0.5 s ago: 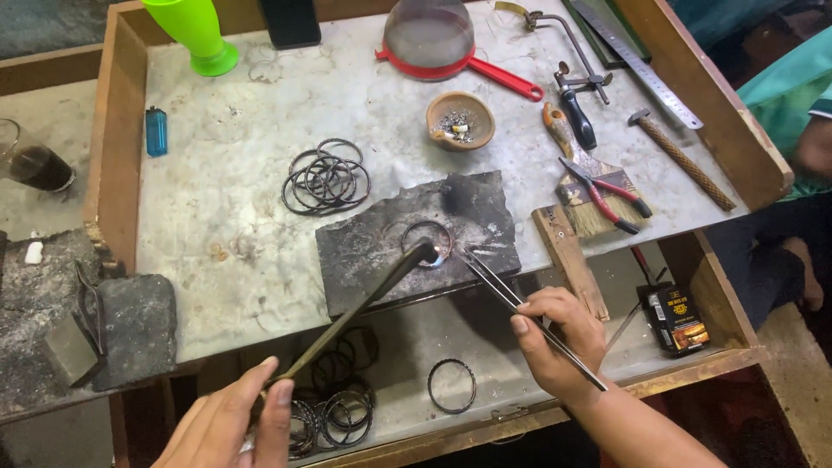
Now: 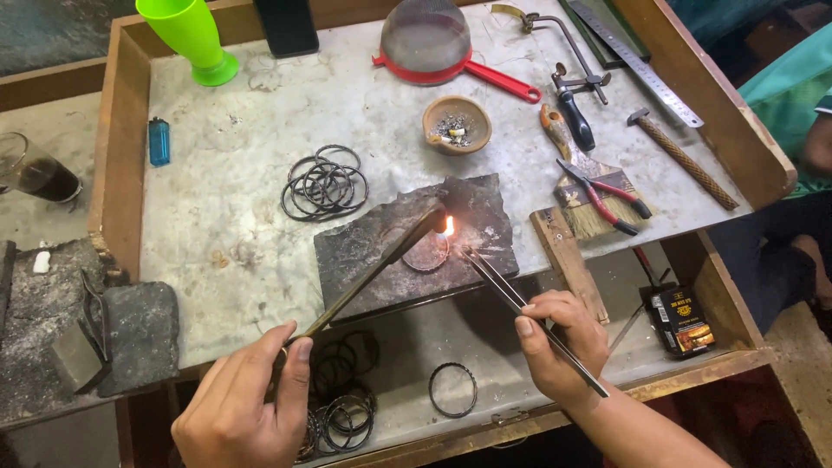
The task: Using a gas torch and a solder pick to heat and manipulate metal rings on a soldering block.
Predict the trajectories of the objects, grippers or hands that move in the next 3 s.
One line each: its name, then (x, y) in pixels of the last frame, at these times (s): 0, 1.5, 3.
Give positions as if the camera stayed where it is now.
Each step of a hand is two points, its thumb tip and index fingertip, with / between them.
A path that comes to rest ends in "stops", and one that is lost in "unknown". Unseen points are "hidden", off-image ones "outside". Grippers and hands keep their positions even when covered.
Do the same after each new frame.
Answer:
gas torch: (351, 294) (317, 333) (322, 340)
left hand: (303, 336)/(293, 327) (257, 399)/(252, 371) (263, 401)/(257, 375)

